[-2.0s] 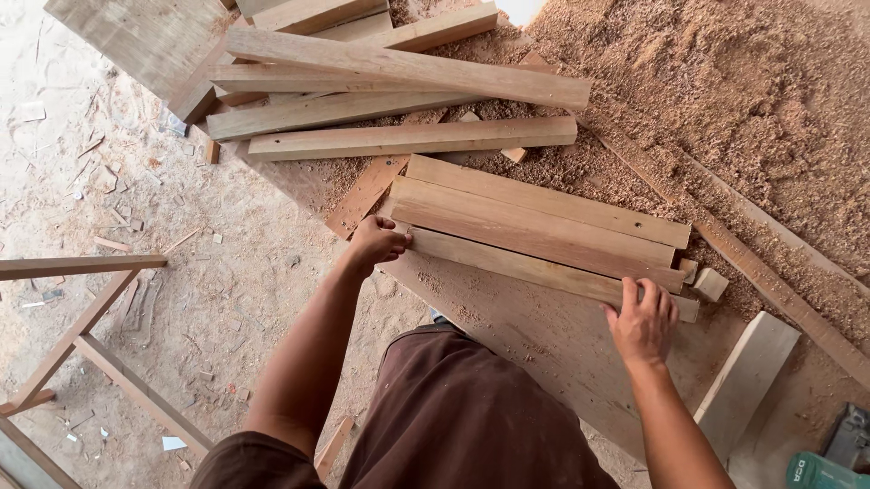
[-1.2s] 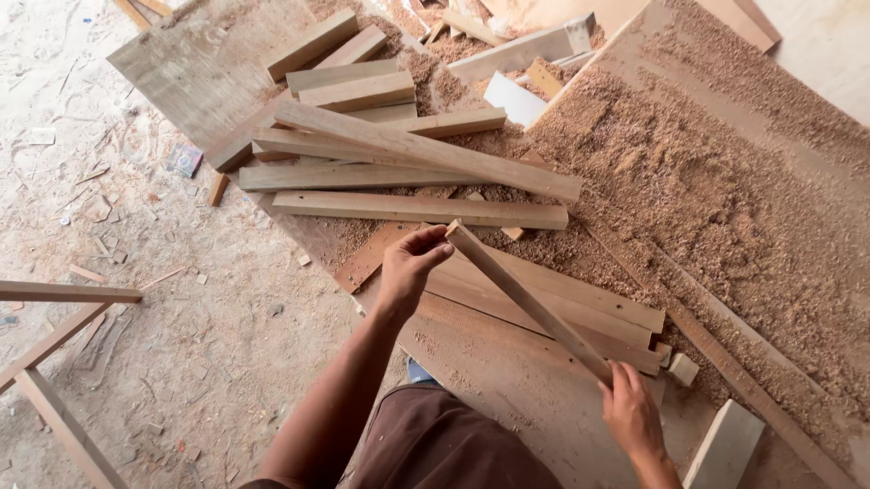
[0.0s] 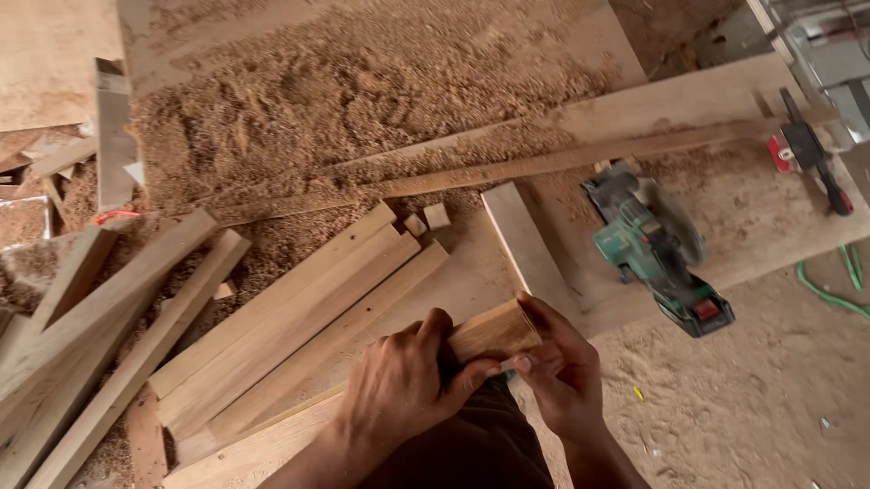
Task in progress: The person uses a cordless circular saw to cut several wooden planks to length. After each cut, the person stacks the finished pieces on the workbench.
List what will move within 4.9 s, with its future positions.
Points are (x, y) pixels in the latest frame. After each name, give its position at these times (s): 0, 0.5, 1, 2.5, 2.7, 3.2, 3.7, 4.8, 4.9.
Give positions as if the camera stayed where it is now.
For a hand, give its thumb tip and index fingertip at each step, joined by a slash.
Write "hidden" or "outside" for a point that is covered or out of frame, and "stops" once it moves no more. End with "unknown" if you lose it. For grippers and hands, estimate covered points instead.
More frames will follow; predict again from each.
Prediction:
reddish-brown wooden plank with small knot: (356, 405) (448, 379) (464, 339) (444, 333) (447, 335) (447, 341) (444, 348) stops
teal cordless circular saw: (655, 247) (655, 247) (655, 247) (689, 239) (699, 282) (657, 316) stops
left hand: (496, 363)/(440, 339) (573, 344)/(527, 316) (541, 306)/(524, 276) (549, 303)/(506, 281) (547, 298)/(506, 284) (553, 295)/(520, 282) (562, 290)/(527, 282) stops
right hand: (520, 358)/(525, 300) (573, 331)/(569, 306) (663, 291)/(667, 266) (697, 227)/(685, 236) (723, 283)/(710, 290) (687, 331)/(676, 334) (670, 332)/(666, 339) (689, 345)/(680, 348) (687, 346)/(677, 347)

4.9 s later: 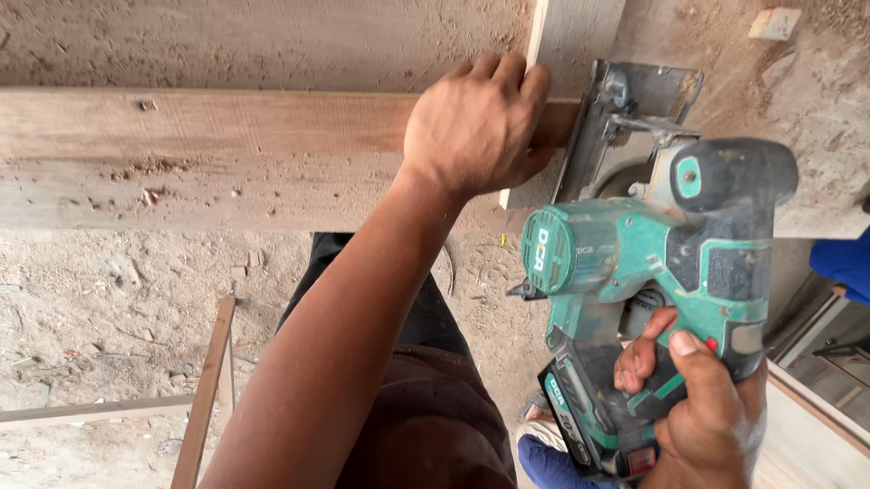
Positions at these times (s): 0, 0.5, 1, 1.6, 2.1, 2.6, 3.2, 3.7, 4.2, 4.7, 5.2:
right hand: (684, 341)/(659, 323) (680, 340)/(663, 324) (676, 342)/(661, 329) (685, 349)/(665, 341) (689, 350)/(670, 342) (675, 352)/(660, 340) (684, 360)/(669, 352) (693, 361)/(678, 355) (685, 362)/(677, 364) (692, 366)/(676, 356) (691, 362)/(676, 352)

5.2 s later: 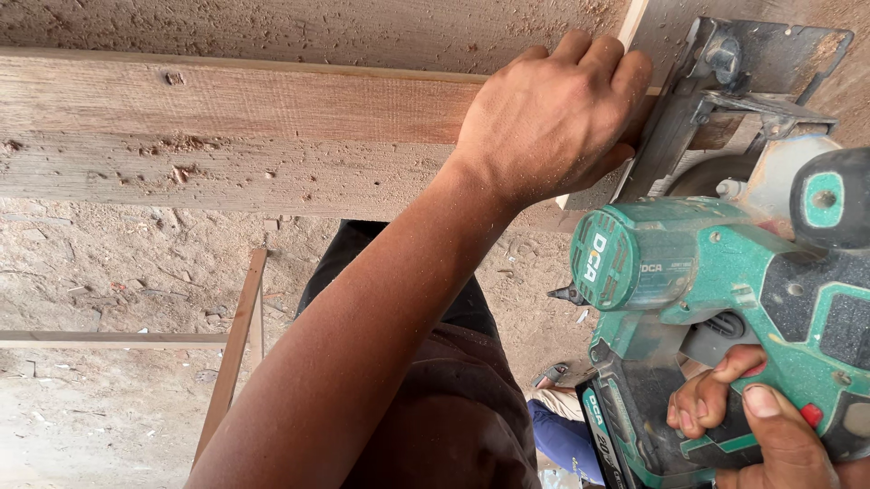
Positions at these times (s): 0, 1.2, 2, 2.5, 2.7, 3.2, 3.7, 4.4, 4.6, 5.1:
reddish-brown wooden plank with small knot: (343, 105) (349, 110) (341, 117) (342, 118) (341, 119) (342, 117) (338, 108) (357, 63) (387, 73) (406, 77)
teal cordless circular saw: (727, 265) (743, 252) (758, 244) (761, 230) (764, 228) (782, 197) (858, 148) outside outside outside
left hand: (637, 130)/(622, 67) (629, 119)/(615, 80) (619, 144)/(609, 92) (623, 149)/(607, 95) (617, 132)/(605, 97) (612, 118)/(597, 105) (595, 111)/(584, 101) (547, 108)/(522, 32) (572, 129)/(608, 19) (608, 94)/(612, 103)
right hand: (751, 391)/(734, 377) (766, 374)/(755, 351) (770, 362)/(753, 341) (775, 351)/(760, 331) (778, 347)/(761, 328) (794, 320)/(773, 302) (780, 253)/(754, 246) (862, 316)/(833, 287) (849, 283)/(823, 264) (849, 259)/(823, 241)

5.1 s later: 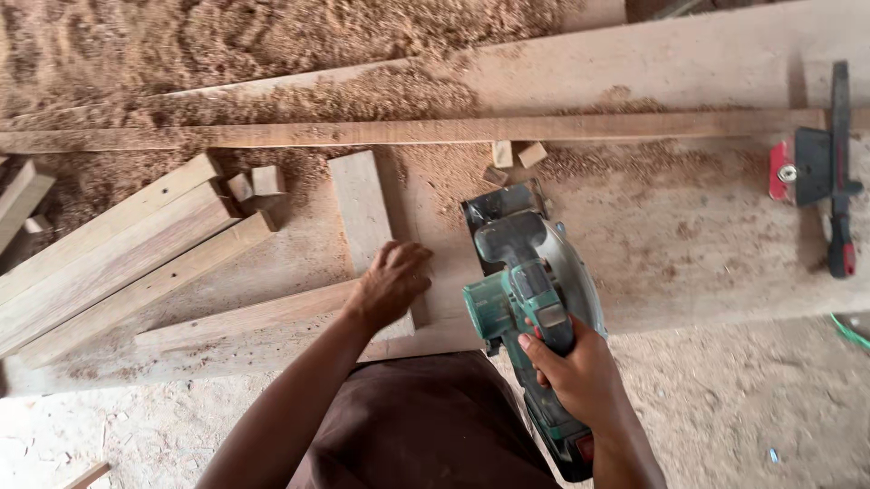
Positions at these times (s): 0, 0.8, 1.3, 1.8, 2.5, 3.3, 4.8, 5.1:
reddish-brown wooden plank with small knot: (285, 314) (268, 311) (269, 312) (272, 312) (251, 310) (159, 293) (196, 313) (191, 313)
teal cordless circular saw: (533, 310) (443, 278) (328, 345) outside outside stops
tan wooden plank with dark hole: (150, 288) (150, 288) (150, 288) (150, 288) (150, 288) hidden (197, 325) (191, 326)
left hand: (415, 287)/(423, 289) (377, 299)/(366, 261) (354, 310)/(339, 272) (303, 303)/(258, 277) (155, 346)/(147, 339) (78, 349)/(62, 351) (102, 355)/(111, 361) (88, 352)/(107, 362)
right hand: (526, 337)/(528, 331) (487, 295)/(507, 284) (454, 299)/(481, 286) (471, 278)/(503, 253) (360, 227)/(390, 228) (284, 224)/(317, 193) (322, 244)/(353, 243) (320, 246)/(362, 230)

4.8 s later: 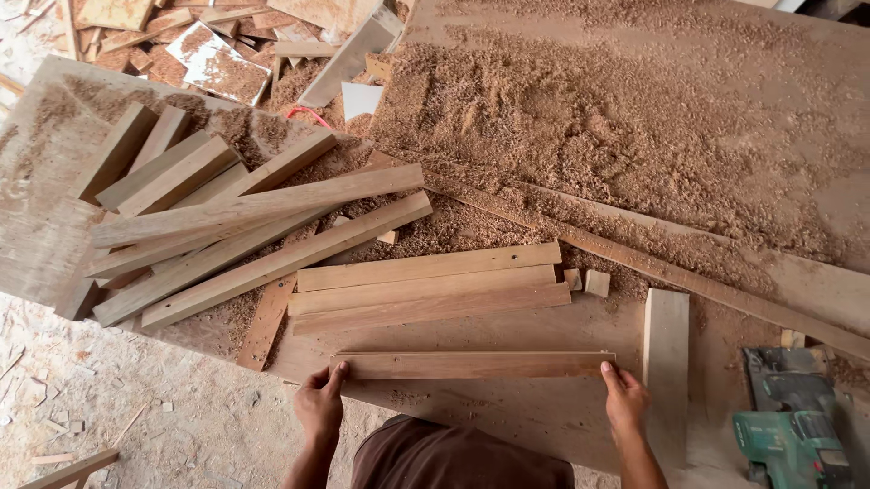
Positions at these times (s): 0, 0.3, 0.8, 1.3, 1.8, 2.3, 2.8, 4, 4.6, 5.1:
pinkish-brown wooden plank: (431, 310) (431, 310) (431, 308) (468, 326) (464, 336) (464, 344) (467, 343) stops
left hand: (342, 361)/(330, 367) (334, 353)/(324, 366) (311, 317)/(300, 317) (345, 327)/(326, 318) (338, 334)/(316, 326) (326, 341)/(319, 335) (331, 343)/(330, 336) (329, 355)/(332, 331) (329, 337)/(337, 320) (396, 375)/(423, 318)
right hand: (600, 349)/(608, 355) (602, 350)/(633, 350) (550, 283)/(559, 288) (590, 312)/(600, 318) (591, 326)/(596, 333) (609, 325)/(606, 337) (616, 337)/(615, 335) (634, 338)/(622, 330) (625, 358)/(621, 346) (556, 400)/(536, 332)

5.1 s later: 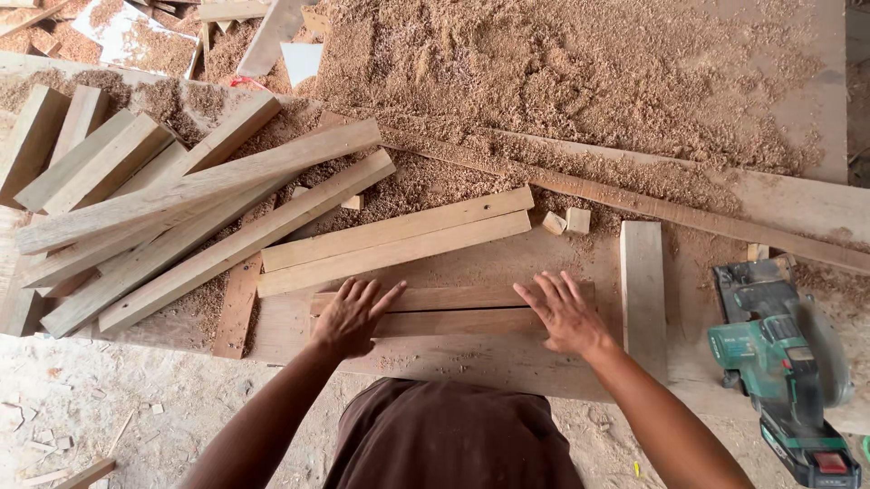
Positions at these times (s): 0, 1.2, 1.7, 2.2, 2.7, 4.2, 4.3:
pale wooden plank: (394, 254) (402, 249) (417, 258) (443, 274) stops
left hand: (380, 342)/(399, 281) (264, 263)/(224, 272) (290, 267)/(267, 252) (318, 265)/(281, 260) (304, 261)/(287, 275) (308, 262)/(297, 279) (283, 262)/(275, 276)
right hand: (539, 341)/(513, 278) (497, 242)/(534, 220) (530, 223)/(556, 215) (568, 256)/(574, 244) (581, 264)/(585, 273) (580, 263)/(590, 287) (571, 246)/(594, 256)

